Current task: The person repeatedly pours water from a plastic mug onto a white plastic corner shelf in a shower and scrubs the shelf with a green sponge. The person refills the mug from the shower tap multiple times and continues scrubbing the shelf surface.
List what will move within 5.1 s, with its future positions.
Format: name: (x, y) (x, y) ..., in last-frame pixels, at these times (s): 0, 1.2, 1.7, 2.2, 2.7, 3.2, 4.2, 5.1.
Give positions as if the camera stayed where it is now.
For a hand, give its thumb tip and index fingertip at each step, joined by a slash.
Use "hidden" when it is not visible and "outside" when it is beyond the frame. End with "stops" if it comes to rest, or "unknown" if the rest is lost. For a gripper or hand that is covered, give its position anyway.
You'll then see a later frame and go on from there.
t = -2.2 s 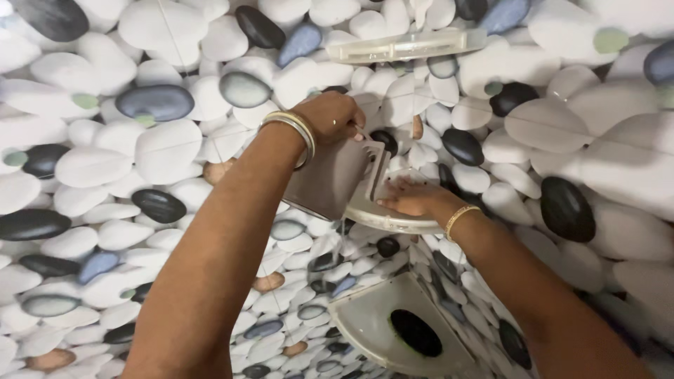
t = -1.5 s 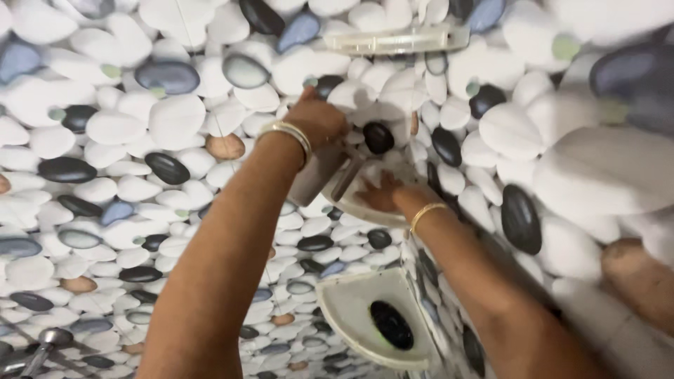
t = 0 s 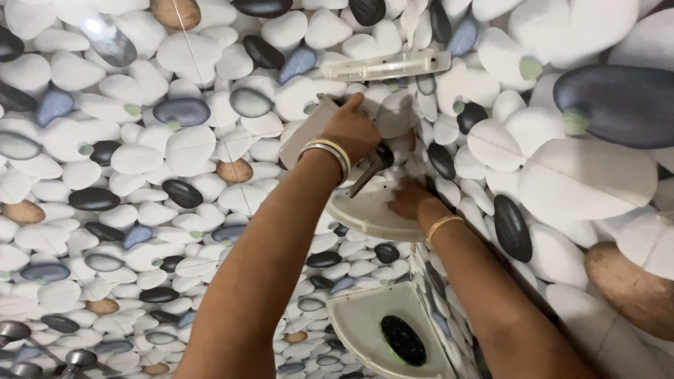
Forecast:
grey-brown plastic mug: (316, 135) (286, 234) (292, 250) (284, 268) (283, 262) (288, 254) (318, 200) (322, 181)
left hand: (363, 138)/(356, 143) (290, 200)/(290, 202) (295, 220)/(294, 217) (288, 236)/(287, 233) (288, 230)/(288, 226) (296, 220)/(294, 219) (327, 165)/(330, 163) (351, 155)/(356, 150)
right hand: (384, 203)/(389, 195) (355, 199)/(358, 202) (419, 166)/(417, 175) (355, 187)/(350, 185) (379, 190)/(395, 177) (407, 200)/(407, 210) (435, 237)/(416, 228) (368, 191)/(369, 185)

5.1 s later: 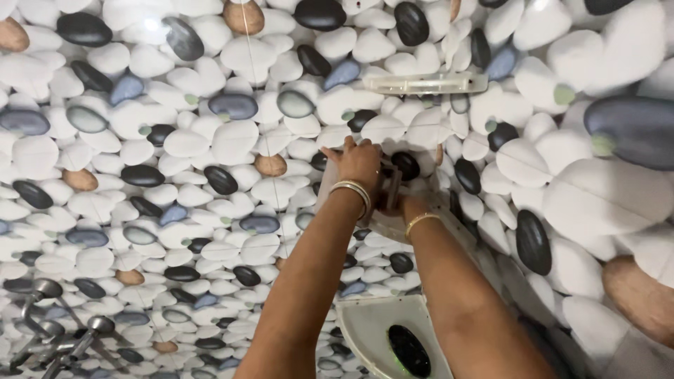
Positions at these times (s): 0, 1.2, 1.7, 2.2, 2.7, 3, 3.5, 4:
grey-brown plastic mug: (339, 181) (369, 166) (369, 153) (358, 147) (358, 143) (354, 143) (354, 147) (366, 139)
left hand: (370, 159)/(375, 154) (415, 184)/(417, 179) (409, 186)/(410, 176) (397, 189)/(399, 171) (402, 176)/(400, 169) stops
right hand: (380, 195)/(381, 189) (409, 204)/(415, 190) (407, 208)/(417, 194) (441, 214)/(443, 211) (426, 202)/(423, 202) (422, 221)/(414, 221) (388, 215)/(406, 213) (377, 201)/(378, 197)

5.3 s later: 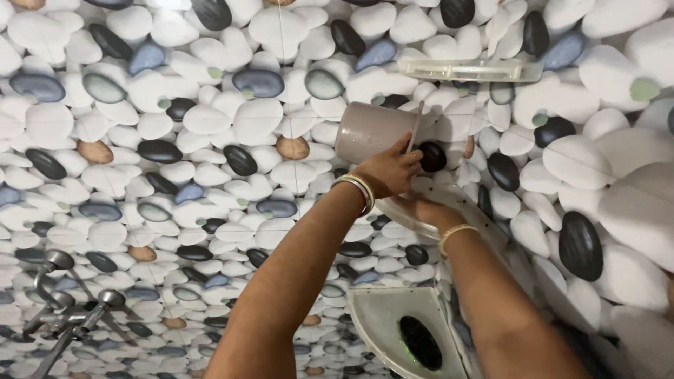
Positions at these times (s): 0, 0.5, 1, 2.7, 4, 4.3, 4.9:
right hand: (394, 202)/(402, 193) (425, 199)/(444, 189) (398, 181)/(398, 180) (462, 210)/(435, 190) (395, 205)/(393, 200) (407, 191)/(391, 200) (448, 201)/(438, 202)

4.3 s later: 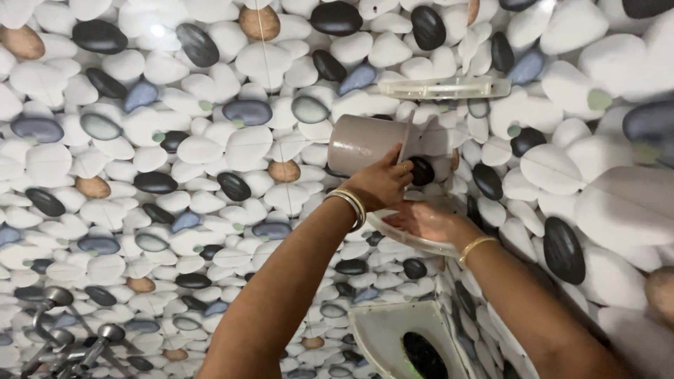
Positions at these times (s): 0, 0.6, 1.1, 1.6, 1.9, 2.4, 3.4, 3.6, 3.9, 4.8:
grey-brown plastic mug: (366, 147) (361, 151) (359, 157) (367, 162) (360, 161) (357, 163) (350, 162) (334, 161) (309, 149) (425, 157)
left hand: (392, 195)/(388, 190) (392, 195)/(384, 192) (389, 197)/(386, 192) (393, 204)/(389, 201) (390, 200)/(385, 195) (387, 204)/(383, 201) (374, 202)/(371, 199) (371, 203)/(377, 198) (344, 188)/(341, 187) (450, 223)/(454, 208)
right hand: (397, 205)/(383, 215) (439, 212)/(430, 214) (430, 241)/(430, 237) (429, 249)/(438, 246) (429, 251)/(436, 247) (439, 206)/(436, 208) (398, 221)/(416, 206) (373, 206)/(378, 204) (368, 200)/(374, 202) (438, 243)/(441, 220)

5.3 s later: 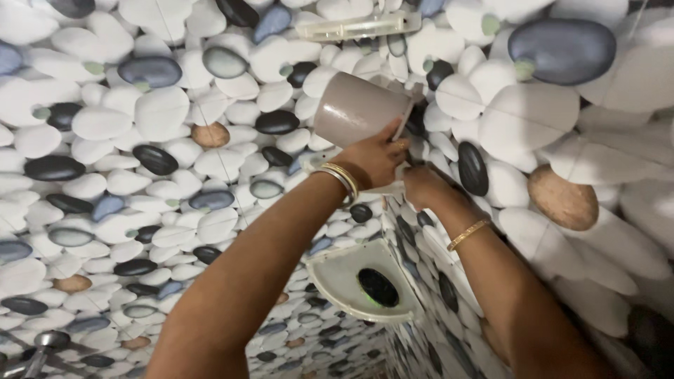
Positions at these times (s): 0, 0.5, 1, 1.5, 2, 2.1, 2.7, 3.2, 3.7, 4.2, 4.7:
grey-brown plastic mug: (360, 114) (313, 115) (260, 132) (262, 129) (263, 126) (263, 124) (299, 120) (263, 131) (252, 135) (244, 153) (217, 176)
left hand: (381, 174)/(381, 167) (341, 165)/(338, 161) (296, 178)/(290, 176) (300, 173)/(295, 170) (305, 171)/(313, 169) (302, 169)/(304, 166) (317, 175)/(316, 174) (288, 179)/(286, 176) (278, 183)/(274, 181) (277, 193)/(275, 187) (262, 196)/(264, 189)
right hand: (415, 194)/(411, 182) (382, 201)/(389, 184) (362, 150)/(372, 139) (342, 144)/(333, 149) (327, 164)/(320, 174) (334, 168)/(326, 178) (361, 154)/(366, 154) (328, 189)/(324, 190) (358, 197)/(339, 194) (359, 190)/(352, 190) (315, 198)/(323, 179)

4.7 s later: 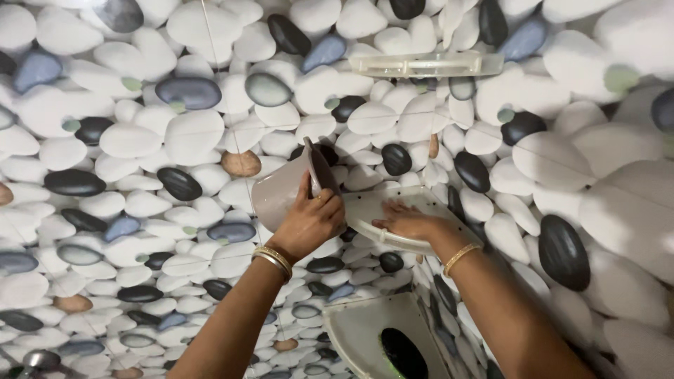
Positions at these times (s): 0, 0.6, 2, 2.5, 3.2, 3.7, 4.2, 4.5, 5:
right hand: (376, 224)/(382, 203) (403, 222)/(397, 215) (416, 218)/(424, 229) (396, 218)/(401, 217) (378, 225)/(383, 226) (406, 212)/(420, 224) (380, 215)/(398, 197) (375, 182)/(368, 180) (402, 208)/(393, 217)

